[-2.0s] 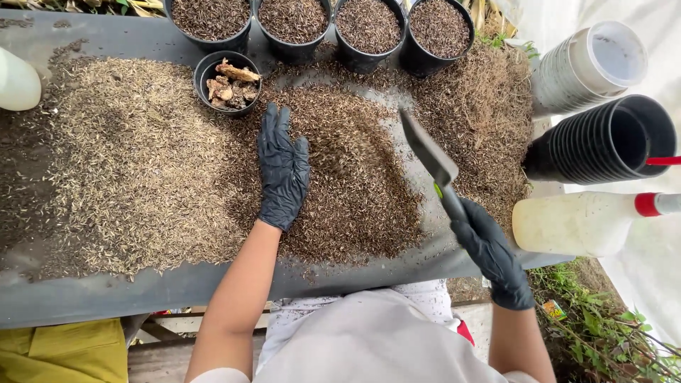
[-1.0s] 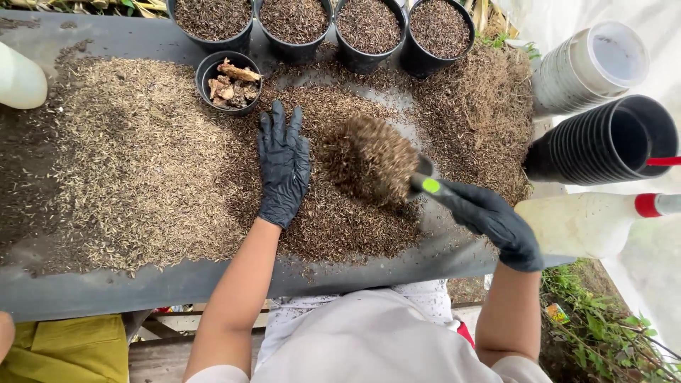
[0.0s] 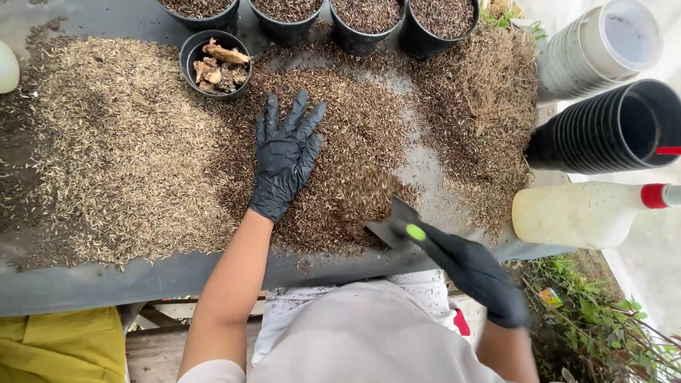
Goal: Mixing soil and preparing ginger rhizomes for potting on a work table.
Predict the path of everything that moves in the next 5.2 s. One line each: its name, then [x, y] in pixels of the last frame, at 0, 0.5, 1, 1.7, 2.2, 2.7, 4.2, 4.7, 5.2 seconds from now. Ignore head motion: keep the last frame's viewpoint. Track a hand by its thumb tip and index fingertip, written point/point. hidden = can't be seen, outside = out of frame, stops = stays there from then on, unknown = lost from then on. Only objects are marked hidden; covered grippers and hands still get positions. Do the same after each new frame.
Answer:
gray garden trowel with green accents: [403, 226] [402, 190] [416, 107] [366, 125] [408, 168] [384, 162] [366, 224] [367, 182] [416, 175]
pile of dark soil and rice husk mix: [338, 165] [340, 166] [338, 167] [331, 168] [336, 167] [332, 163] [326, 162] [324, 156] [331, 152]
left hand: [322, 138]/[325, 105] [298, 128]/[295, 93] [296, 127]/[281, 93] [295, 126]/[274, 93] [302, 127]/[286, 94] [291, 116]/[274, 94] [283, 119]/[281, 92] [270, 111]/[281, 91] [286, 120]/[282, 87]
right hand: [409, 242]/[399, 216] [415, 215]/[412, 191] [416, 143]/[420, 131] [388, 166]/[381, 138] [407, 211]/[412, 179] [388, 202]/[395, 163] [399, 224]/[385, 210] [398, 201]/[392, 191] [425, 204]/[416, 198]

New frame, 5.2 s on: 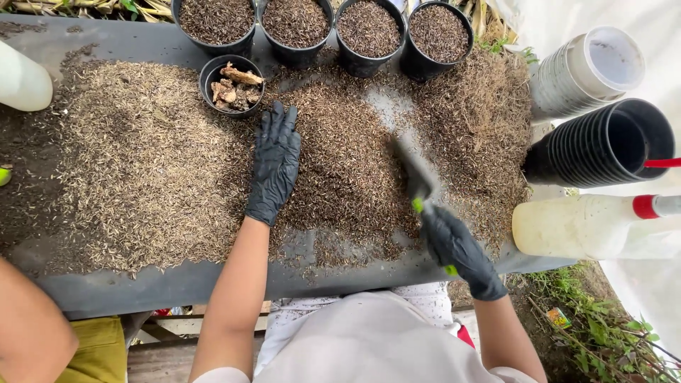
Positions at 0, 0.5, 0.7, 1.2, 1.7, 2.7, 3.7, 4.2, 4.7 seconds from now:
gray garden trowel with green accents: [419, 186] [362, 99] [335, 105] [328, 129] [419, 162] [392, 200] [395, 133] [413, 180] [435, 172]
pile of dark soil and rice husk mix: [338, 165] [345, 177] [349, 183] [341, 177] [346, 173] [341, 173] [342, 164] [330, 174] [330, 171]
left hand: [298, 134]/[294, 104] [329, 156]/[329, 125] [308, 145]/[300, 112] [266, 132]/[277, 117] [303, 130]/[320, 125] [325, 191]/[307, 163] [322, 102]/[336, 70] [396, 270]/[418, 257] [386, 257]/[388, 230]
right hand: [429, 213]/[420, 208] [382, 135]/[377, 111] [377, 123]/[370, 112] [380, 123]/[376, 121] [414, 190]/[418, 174] [396, 242]/[398, 217] [409, 182]/[411, 140] [415, 224]/[422, 193] [440, 219]/[451, 196]

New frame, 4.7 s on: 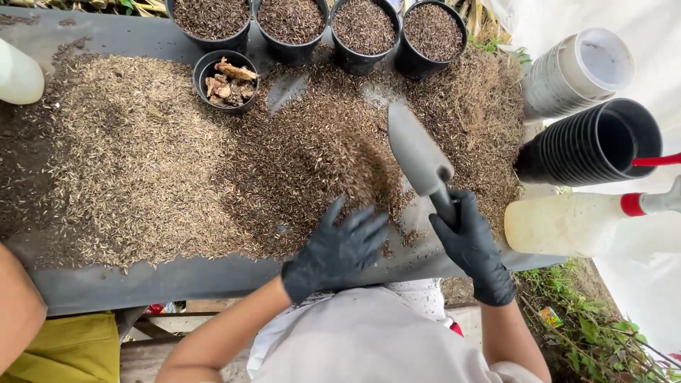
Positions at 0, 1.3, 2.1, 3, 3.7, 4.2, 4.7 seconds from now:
gray garden trowel with green accents: [429, 170] [373, 180] [391, 189] [432, 141] [393, 161] [406, 137] [368, 113]
pile of dark soil and rice husk mix: [325, 168] [327, 168] [340, 165] stops
left hand: [378, 254]/[381, 228] [239, 193]/[248, 169] [278, 133]/[293, 109] [304, 141]/[292, 115] [296, 142]/[282, 114] [284, 141]/[282, 111] [293, 141]/[284, 112]
right hand: [432, 218]/[444, 195] [401, 210]/[396, 178] [396, 213]/[385, 200] [420, 179]/[432, 158] [399, 195]/[390, 178] [408, 179]/[414, 150] [388, 124]/[378, 133]

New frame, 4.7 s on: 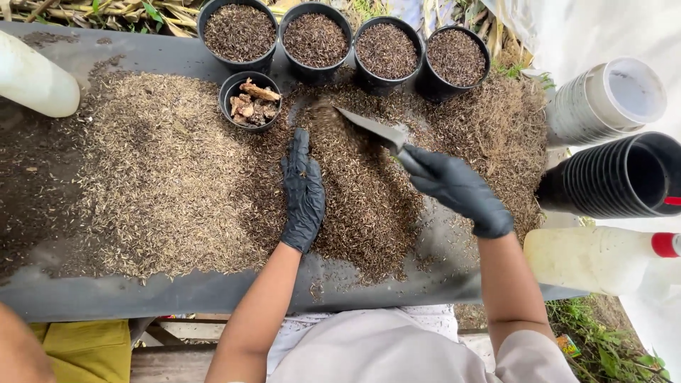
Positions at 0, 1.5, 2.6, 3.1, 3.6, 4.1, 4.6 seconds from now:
gray garden trowel with green accents: [389, 137] [408, 176] [403, 208] [444, 194] [402, 268] [370, 272] [407, 127]
pile of dark soil and rice husk mix: [362, 189] [357, 185] [352, 189] [341, 177] [355, 185] [350, 176] [357, 176]
left hand: [313, 161]/[304, 131] [321, 155]/[301, 123] [325, 180]/[294, 144] [393, 280]/[404, 235] [339, 168]/[336, 143] [286, 151]/[293, 135] [309, 158]/[299, 130]
right hand: [409, 149]/[398, 157] [416, 211]/[412, 187] [412, 233]/[399, 221] [439, 225]/[455, 207] [431, 255]/[417, 252] [399, 254]/[378, 251] [418, 164]/[425, 148]

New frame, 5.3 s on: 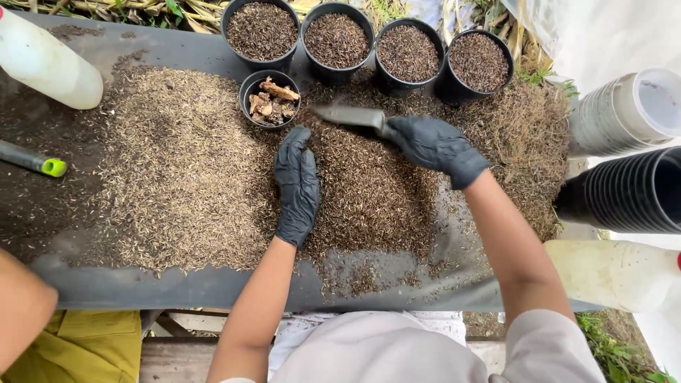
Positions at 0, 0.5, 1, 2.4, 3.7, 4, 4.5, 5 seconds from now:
gray garden trowel with green accents: [370, 121] [438, 185] [413, 201] [411, 138] [396, 178] [408, 181] [463, 217] [394, 226]
left hand: [309, 149]/[309, 133] [324, 157]/[321, 133] [290, 152]/[290, 144] [331, 166]/[316, 135] [321, 141]/[326, 129] [304, 140]/[312, 135] [321, 198]/[313, 167] [296, 179]/[293, 175]
right hand: [394, 138]/[395, 137] [431, 208]/[435, 202] [421, 218]/[409, 215] [426, 180]/[423, 151] [415, 209]/[396, 198] [416, 213]/[409, 195] [449, 256]/[458, 224] [401, 251]/[389, 229]

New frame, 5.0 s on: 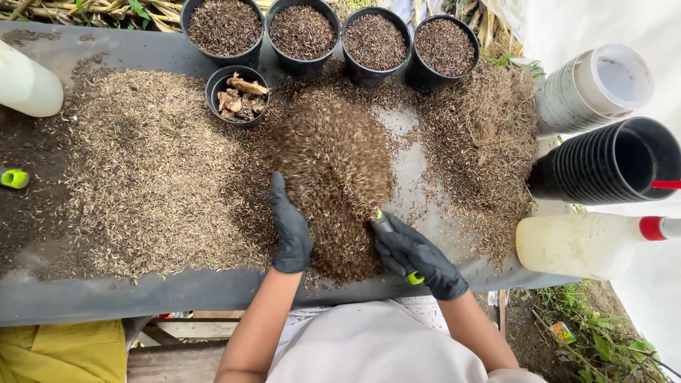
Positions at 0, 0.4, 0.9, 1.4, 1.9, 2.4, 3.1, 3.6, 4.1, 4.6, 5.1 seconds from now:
gray garden trowel with green accents: [375, 211] [392, 193] [427, 194] [374, 273] [348, 245] [390, 110] [345, 115] [406, 178] [396, 198] [391, 188] [397, 158]
left hand: [274, 170]/[272, 168] [296, 160]/[270, 144] [286, 167]/[297, 146] [285, 160]/[293, 156] [253, 163]/[268, 155] [289, 161]/[279, 134] [286, 159]/[273, 139] [301, 163]/[286, 139] [263, 167]/[260, 159] [299, 162]/[291, 128] [321, 132]/[317, 108]
right hand: [383, 235]/[370, 215] [392, 218]/[387, 197] [446, 220]/[452, 190] [391, 261]/[386, 258] [380, 236]/[369, 233] [399, 136]/[402, 139] [366, 121]/[366, 125] [415, 193]/[402, 210] [405, 193]/[396, 213] [406, 208]/[405, 215] [396, 182]/[390, 185]

